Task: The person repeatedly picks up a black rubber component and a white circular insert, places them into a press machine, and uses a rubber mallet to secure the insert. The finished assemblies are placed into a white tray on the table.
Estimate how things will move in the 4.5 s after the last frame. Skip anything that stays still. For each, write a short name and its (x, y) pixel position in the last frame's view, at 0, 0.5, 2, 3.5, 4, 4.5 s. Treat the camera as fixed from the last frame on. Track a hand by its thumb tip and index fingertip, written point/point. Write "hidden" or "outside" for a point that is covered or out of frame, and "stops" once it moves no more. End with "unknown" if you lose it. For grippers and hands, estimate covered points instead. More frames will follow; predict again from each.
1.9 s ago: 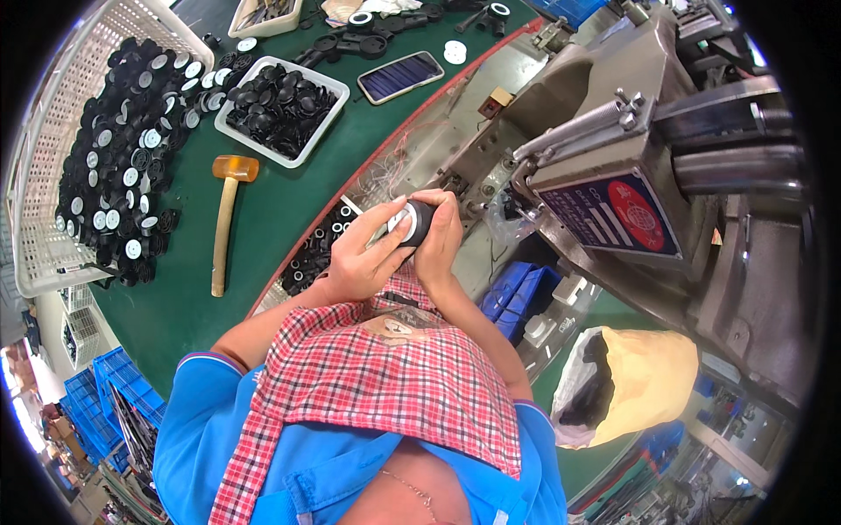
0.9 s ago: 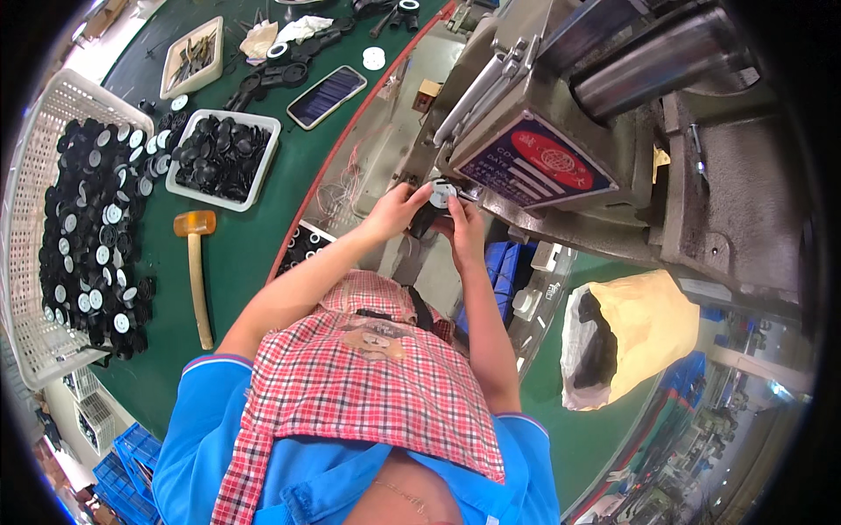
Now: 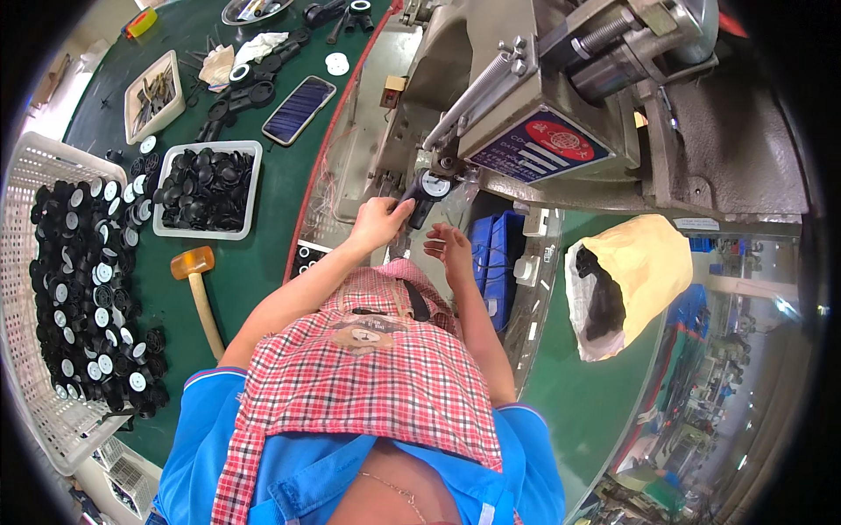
orange rubber mallet with wooden handle: (200, 294) (200, 294) (200, 294) (225, 338) (236, 320) (202, 312)
black plastic joint housing with white disc: (428, 192) (348, 207) (249, 278) (253, 286) (261, 285) (260, 289)
left hand: (412, 202)/(403, 222) (326, 231)/(325, 219) (244, 274)/(251, 284) (256, 338)/(248, 350) (253, 331)/(249, 345) (222, 318)/(216, 327)
right hand: (445, 225)/(433, 228) (448, 184)/(450, 180) (437, 195)/(435, 183) (260, 295)/(240, 268) (260, 297)/(242, 270) (269, 299)/(253, 272)

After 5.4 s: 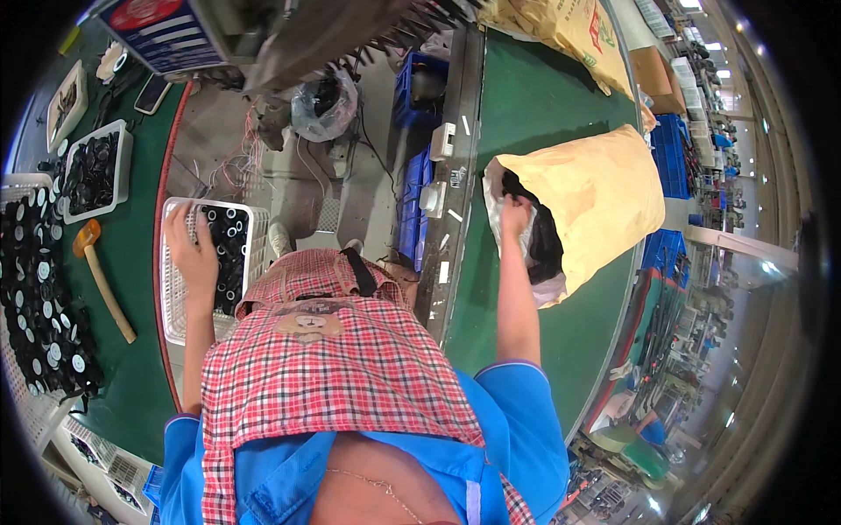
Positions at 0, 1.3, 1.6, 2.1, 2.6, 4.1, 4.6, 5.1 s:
black plastic joint housing: hidden (157, 249) (160, 218) (160, 188) (184, 186) (272, 124) (156, 200) (138, 249)
round black and white insert: hidden hidden (59, 286) (120, 201) (166, 181) (271, 111) (151, 189) (131, 242)
left hand: (199, 218)/(188, 203) (98, 265)/(91, 259) (68, 278)/(61, 284) (155, 207)/(134, 178) (164, 184)/(178, 158) (257, 137)/(258, 141) (152, 218)/(155, 207) (116, 176)/(110, 177)
right hand: (500, 192)/(509, 193) (156, 248)/(163, 223) (165, 183)/(162, 200) (156, 222)/(172, 162) (189, 196)/(193, 145) (309, 151)/(308, 154) (339, 108)/(345, 103) (336, 104)/(340, 98)

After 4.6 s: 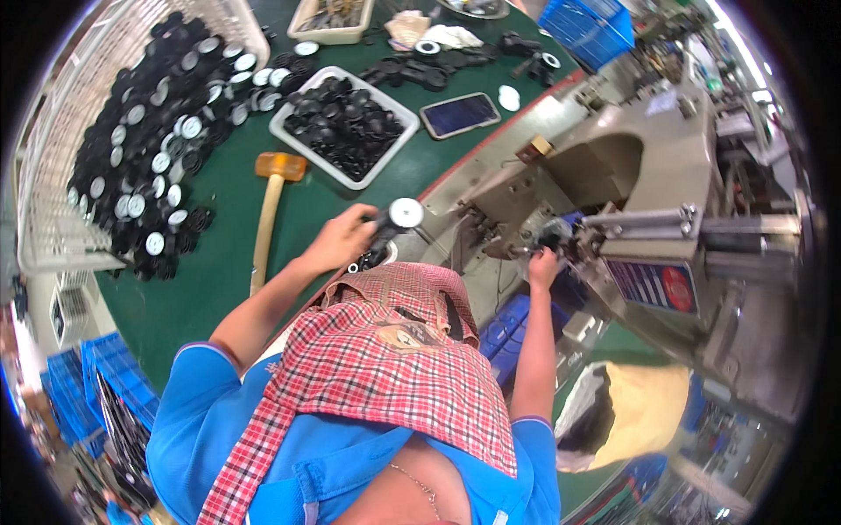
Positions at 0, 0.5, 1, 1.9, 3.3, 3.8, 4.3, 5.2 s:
orange rubber mallet with wooden handle: (269, 207) (269, 207) (269, 207) (269, 207) (269, 207) (269, 207) (269, 207) (296, 248)
black plastic joint housing: (396, 220) (335, 235) (335, 235) (335, 235) (335, 235) (335, 235) (343, 228) (333, 231)
round black and white insert: (406, 213) (341, 228) (341, 228) (341, 228) (341, 228) (341, 228) (339, 226) (334, 227)
small black round cap: hidden hidden (362, 144) hidden (332, 218) (337, 227) stops
left hand: (375, 227)/(378, 216) (364, 153)/(357, 146) (360, 142)/(356, 137) (500, 174)/(496, 182) (328, 216)/(326, 214) (336, 225)/(326, 234) (341, 224)/(322, 240) (310, 265)/(297, 272)
right hand: (538, 250)/(541, 247) (533, 242)/(538, 238) (540, 236)/(541, 231) (529, 217)/(523, 211) (536, 248)/(533, 245) (465, 273)/(471, 259) (344, 246)/(337, 211) (342, 245)/(336, 211)

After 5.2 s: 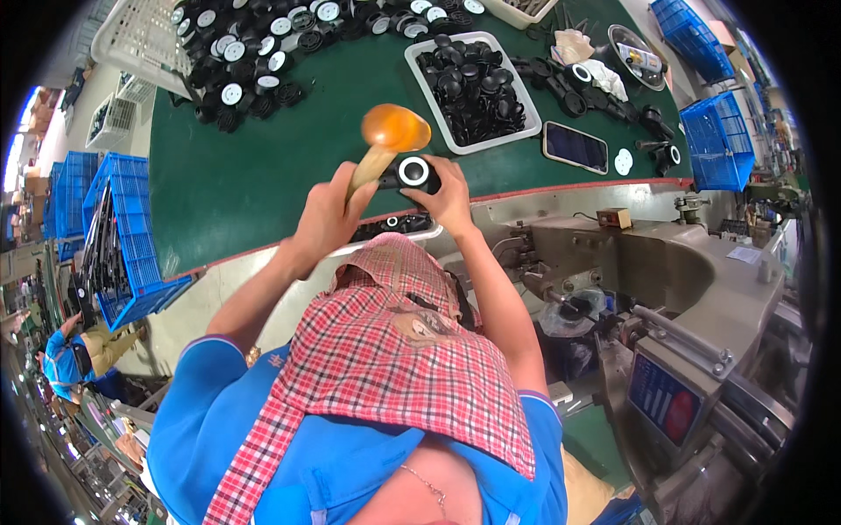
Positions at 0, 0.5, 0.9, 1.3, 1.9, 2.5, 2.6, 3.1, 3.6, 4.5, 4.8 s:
orange rubber mallet with wooden handle: (371, 167) (344, 121) (347, 114) (339, 126) stops
black plastic joint housing: (410, 175) (409, 211) hidden hidden hidden hidden hidden hidden hidden hidden hidden
black plastic joint housing: hidden hidden hidden hidden (523, 437) (479, 319) (465, 293) (489, 264) (532, 288) (567, 308) (561, 301)
round black and white insert: (414, 171) (420, 201) hidden hidden hidden hidden hidden hidden hidden hidden hidden
round black and white insert: hidden hidden hidden hidden hidden hidden hidden (341, 89) (526, 273) (575, 307) (570, 300)
small black round cap: (414, 171) (419, 202) hidden hidden hidden hidden hidden hidden hidden hidden hidden
left hand: (373, 191)/(356, 189) (342, 137)/(329, 127) (352, 129)/(344, 107) (458, 291)/(473, 277) (469, 382)/(486, 372) (469, 304)/(467, 300) (454, 283)/(449, 281) (356, 112)/(352, 83) (512, 296)/(535, 256) (573, 292)/(570, 279) (547, 290)/(532, 286)
right hand: (409, 192)/(422, 159) (409, 224)/(421, 201) (418, 260)/(428, 246) (506, 455)/(515, 462) (514, 439)/(518, 428) (533, 298)/(488, 280) (519, 269)/(475, 259) (539, 249)/(498, 232) (565, 289)/(533, 257) (567, 316)/(565, 301) (562, 311)/(561, 303)

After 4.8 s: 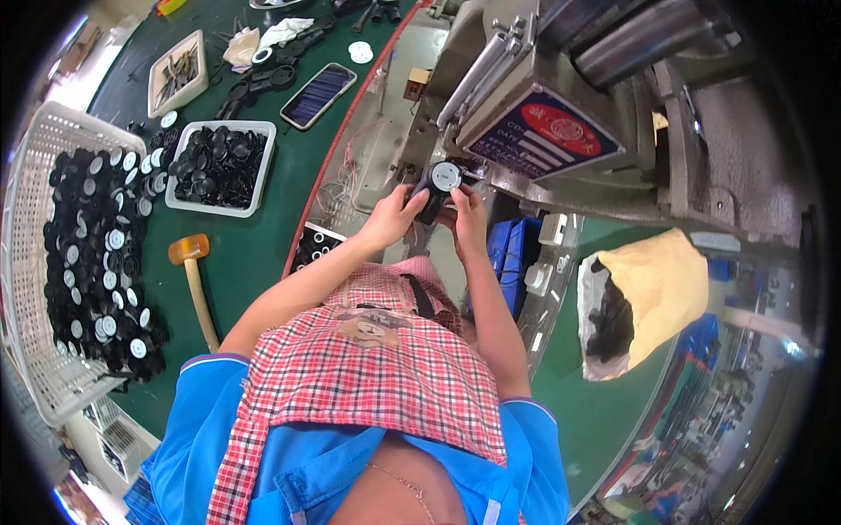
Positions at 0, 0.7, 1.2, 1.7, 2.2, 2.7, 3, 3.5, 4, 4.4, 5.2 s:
black plastic joint housing: (439, 186) (439, 188) (291, 222) (255, 257) (255, 257) (255, 257) (255, 257) (263, 245) (255, 256) (256, 253) (265, 263)
round black and white insert: (445, 176) (448, 178) (297, 209) (258, 247) (258, 247) (258, 247) (258, 247) (259, 244) (256, 248) (258, 245) (266, 250)
small black round cap: hidden hidden hidden hidden hidden (214, 181) (258, 247) (264, 242) (259, 246) (262, 243) (270, 248)
left hand: (424, 193)/(417, 203) (424, 194)/(410, 212) (283, 239)/(286, 225) (221, 180)/(216, 170) (225, 178)/(220, 160) (224, 186)/(220, 192) (255, 247)/(257, 257) (264, 243)/(261, 259) (213, 269)/(193, 274) (211, 302)/(212, 299) (213, 281)/(204, 290)
right hand: (455, 187)/(453, 182) (446, 212)/(442, 212) (473, 177)/(476, 171) (479, 168)/(482, 161) (463, 177)/(456, 174) (447, 184)/(448, 178) (387, 242)/(385, 230) (273, 262)/(257, 232) (271, 263)/(254, 233) (274, 257)/(255, 229) (282, 267)/(272, 243)

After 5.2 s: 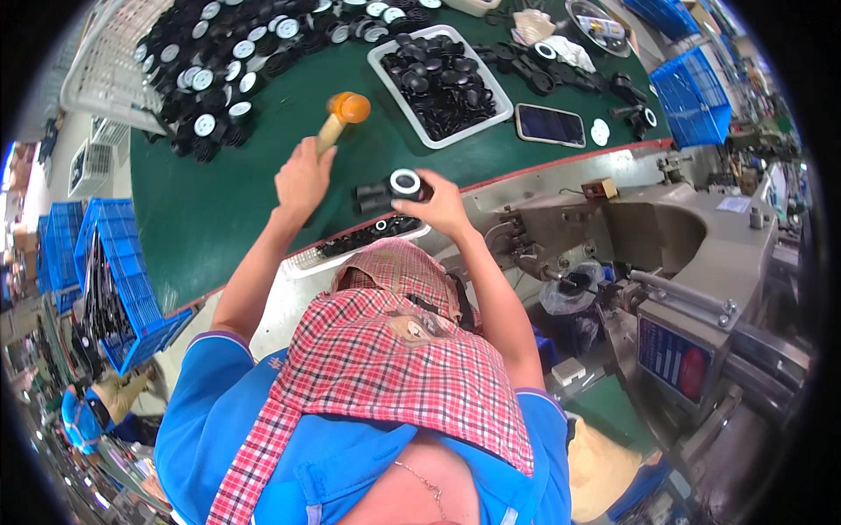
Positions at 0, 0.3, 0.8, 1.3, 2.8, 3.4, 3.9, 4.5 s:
black plastic joint housing: (396, 190) (417, 222) hidden hidden hidden hidden hidden hidden
black plastic joint housing: hidden hidden hidden (536, 390) (489, 248) (508, 276) (512, 276) (554, 277)
round black and white insert: hidden hidden hidden hidden (313, 94) (505, 262) (519, 270) (566, 274)
left hand: (333, 151)/(317, 148) (326, 138)/(317, 132) (434, 207)/(440, 188) (495, 336)/(501, 329) (317, 108)/(318, 82) (502, 295)/(529, 274) (521, 262)/(520, 257) (566, 266)/(546, 265)
right hand: (399, 205)/(408, 179) (401, 238)/(403, 239) (523, 382)/(529, 382) (520, 405)/(530, 396) (544, 230)/(495, 210) (550, 266)/(516, 241) (553, 280)/(531, 253) (567, 286)/(561, 277)

